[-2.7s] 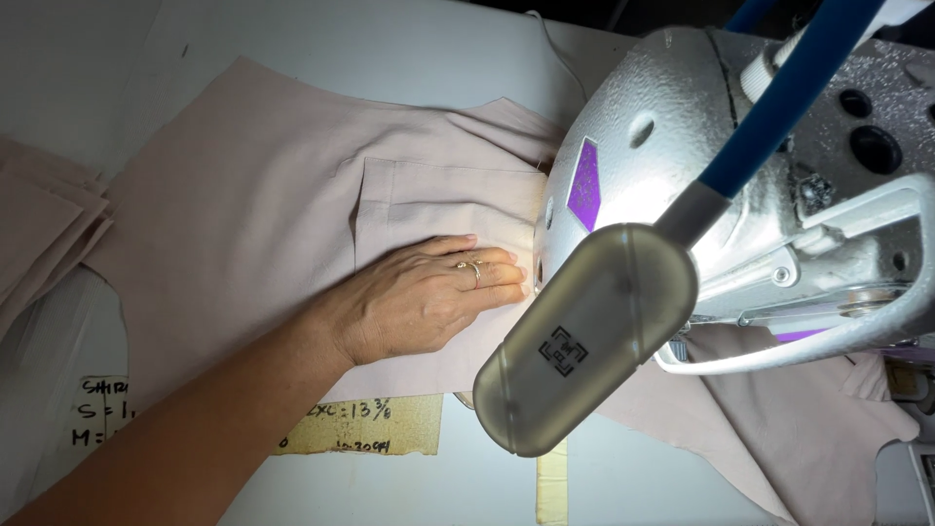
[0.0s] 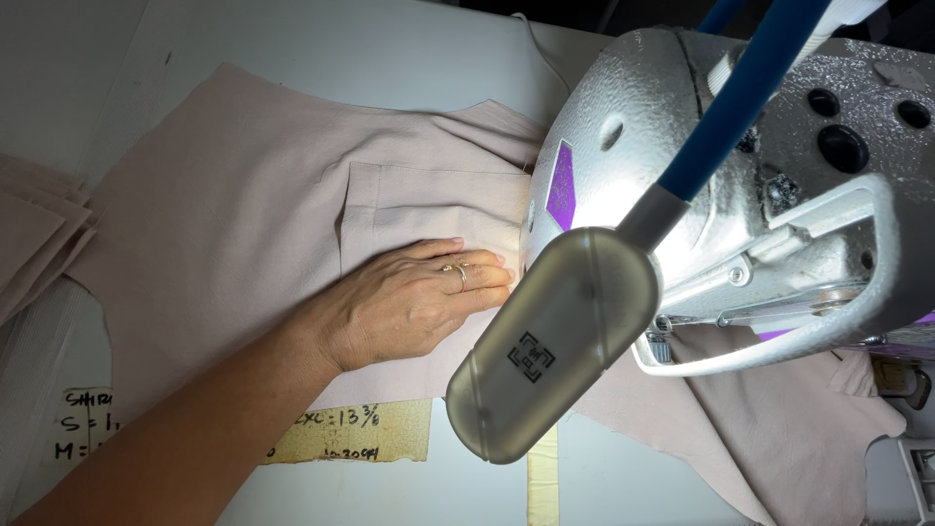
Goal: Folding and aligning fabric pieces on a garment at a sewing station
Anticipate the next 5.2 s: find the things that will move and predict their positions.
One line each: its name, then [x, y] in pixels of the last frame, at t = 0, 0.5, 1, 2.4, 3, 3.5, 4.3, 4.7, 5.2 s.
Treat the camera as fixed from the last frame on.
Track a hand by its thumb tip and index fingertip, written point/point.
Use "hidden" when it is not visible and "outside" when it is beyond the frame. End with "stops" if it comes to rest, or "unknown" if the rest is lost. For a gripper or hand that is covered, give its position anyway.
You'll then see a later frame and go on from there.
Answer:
pale pink garment panel with pocket: [397, 251] [397, 249] [422, 274] [442, 353] [440, 351] [419, 361] [417, 370] stops
left hand: [474, 303]/[498, 304] [473, 303]/[497, 305] [443, 244]/[478, 224] [341, 349]/[333, 356] [312, 362]/[285, 302] [386, 428]/[388, 357] [513, 515]/[521, 506] [493, 515]/[509, 505] [503, 511]/[501, 488]

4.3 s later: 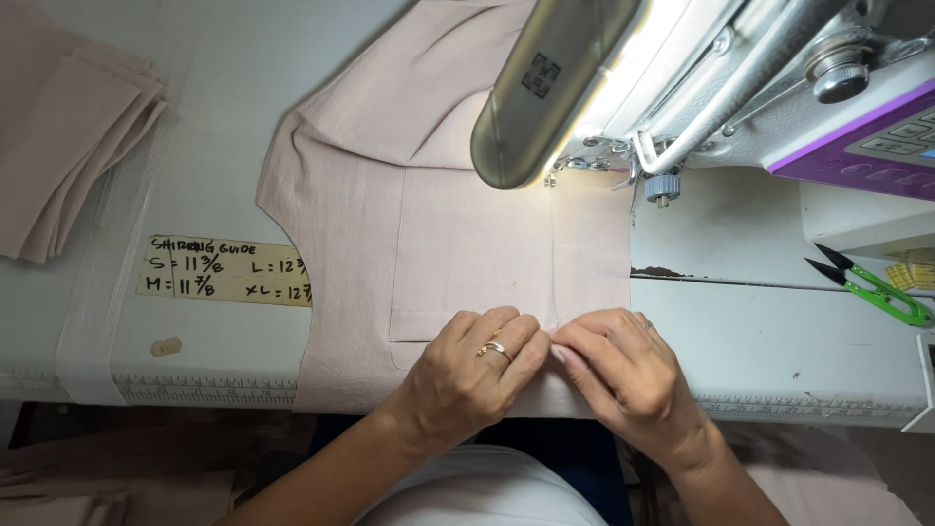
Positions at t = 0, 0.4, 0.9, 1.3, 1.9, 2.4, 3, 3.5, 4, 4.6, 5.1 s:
left hand: [533, 337]/[541, 334] [517, 334]/[531, 325] [525, 330]/[525, 310] [502, 330]/[536, 322] [515, 336]/[535, 328] [517, 327]/[526, 346] [518, 356]/[528, 348] [511, 337]/[523, 337] [509, 330]/[514, 341] stops
right hand: [563, 346]/[559, 334] [543, 303]/[529, 289] [543, 302]/[539, 291] [558, 207]/[551, 201] [557, 228]/[542, 201] [564, 398]/[562, 361] [554, 378]/[552, 340] [551, 377]/[548, 347] [542, 347]/[546, 343] [555, 353]/[555, 338] [568, 327]/[551, 319]

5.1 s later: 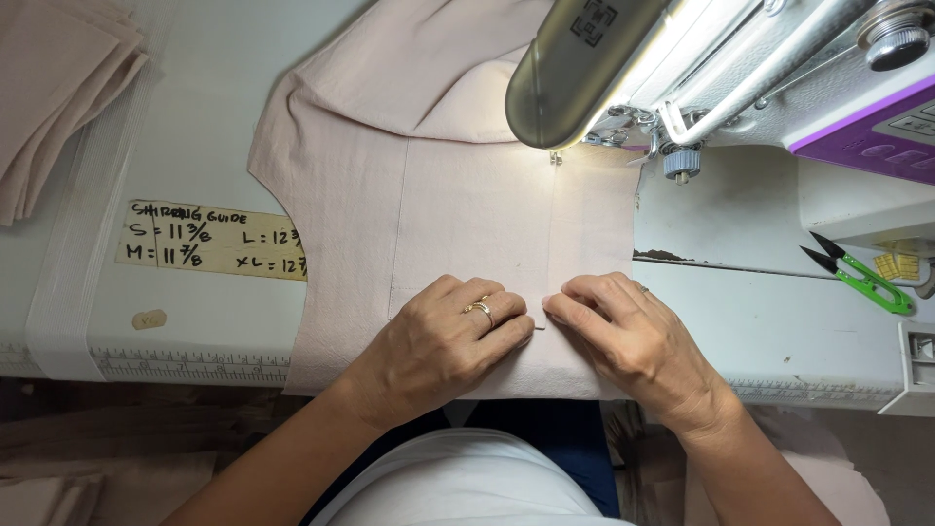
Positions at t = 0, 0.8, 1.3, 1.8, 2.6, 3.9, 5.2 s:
left hand: [509, 312]/[522, 322] [525, 317]/[522, 316] [527, 320]/[522, 323] [516, 337]/[530, 330] [513, 341]/[533, 328] [524, 336]/[544, 323] [514, 349]/[536, 329]
right hand: [568, 311]/[551, 302] [561, 303]/[545, 298] [557, 306]/[548, 300] [576, 331]/[548, 305] [589, 357]/[550, 328] [565, 273]/[563, 265] [547, 250]/[568, 226]

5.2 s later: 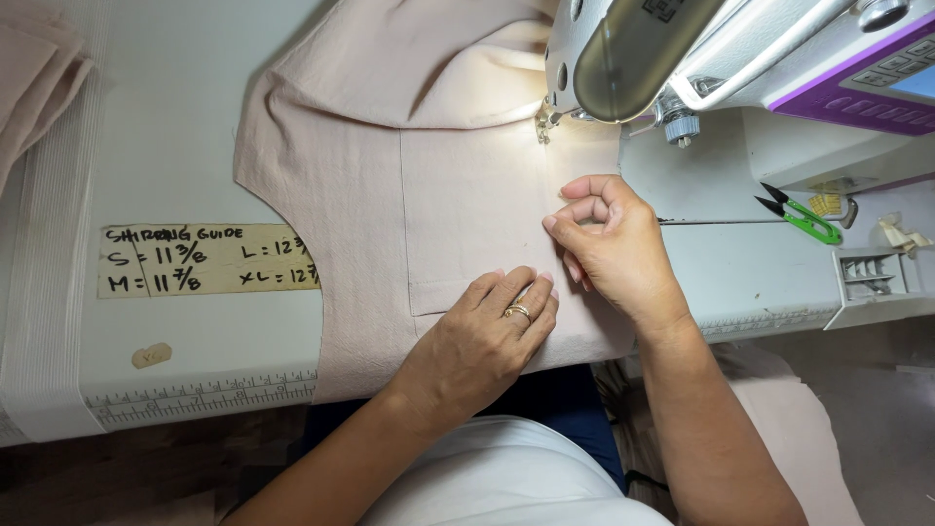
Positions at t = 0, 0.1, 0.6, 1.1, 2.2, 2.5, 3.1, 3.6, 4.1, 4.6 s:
pale pink garment panel with pocket: [446, 183] [445, 181] [449, 178] [459, 174] [466, 172] [471, 169] [464, 176] [474, 174] stops
left hand: [541, 320]/[557, 298] [542, 321]/[558, 296] [535, 312]/[557, 287] [549, 313]/[567, 287] [556, 311]/[573, 290] [556, 310]/[574, 288] [562, 314]/[571, 296] [560, 323]/[576, 297] stops
right hand: [550, 222]/[565, 198] [550, 221]/[562, 196] [566, 196]/[556, 176] [593, 260]/[568, 248] [596, 213]/[567, 210] [606, 201]/[575, 202] [599, 306]/[578, 280] [583, 315]/[578, 284] [590, 319]/[581, 286] [582, 318]/[574, 283]

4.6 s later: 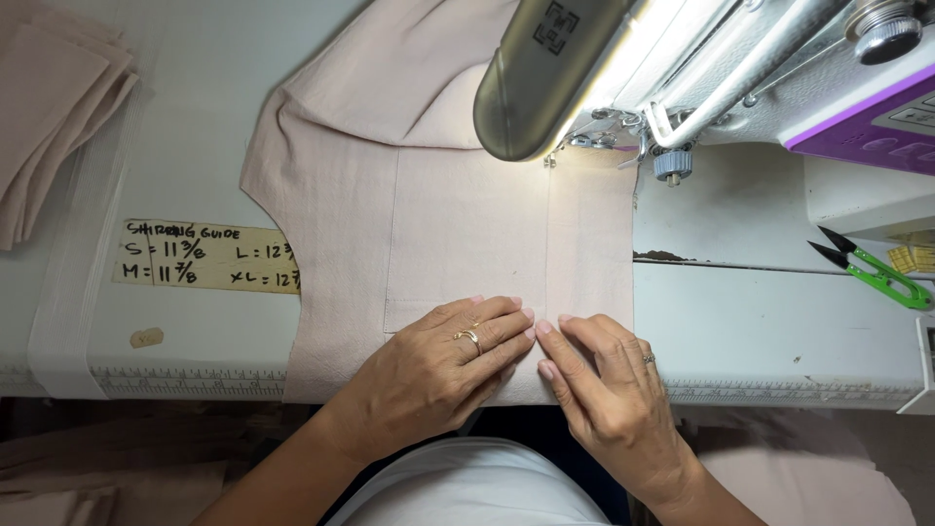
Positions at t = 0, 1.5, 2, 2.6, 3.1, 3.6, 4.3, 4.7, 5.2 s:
pale pink garment panel with pocket: [444, 197] [446, 197] [450, 200] [446, 198] [452, 185] [456, 168] [451, 154] [448, 144] [449, 139]
left hand: [514, 367]/[536, 336] [532, 294]/[548, 247] [521, 312]/[538, 302] [503, 338]/[531, 324] [505, 291]/[524, 289] [511, 240]/[521, 231] [507, 177]/[525, 180] [512, 166]/[523, 170] [507, 152]/[517, 166]
right hand: [550, 362]/[545, 323] [546, 367]/[546, 329] [543, 376]/[545, 339] [539, 375]/[545, 330] [548, 318]/[556, 289] [577, 267]/[583, 266] [615, 231]/[612, 241] [634, 218]/[625, 236] [675, 210]/[657, 237]

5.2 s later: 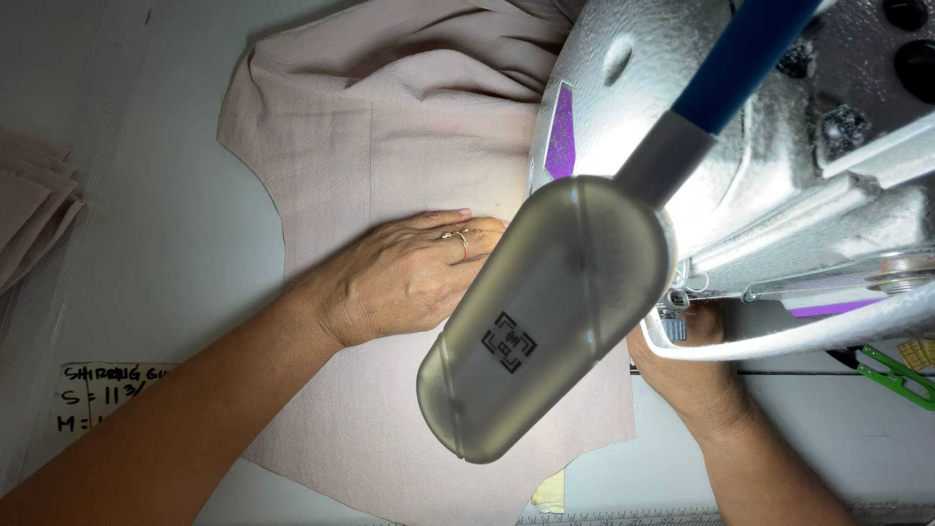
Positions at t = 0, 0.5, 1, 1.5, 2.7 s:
pale pink garment panel with pocket: [425, 234] [422, 234] [429, 239] [427, 238] [291, 287]
left hand: [485, 261]/[497, 272] [491, 275]/[487, 281] [484, 292]/[485, 290] [465, 283]/[485, 274] [190, 334]/[297, 306]
right hand: [669, 296]/[651, 322] [683, 296]/[660, 318] [604, 284]/[611, 297] [585, 296]/[581, 269] [455, 471]/[449, 434]

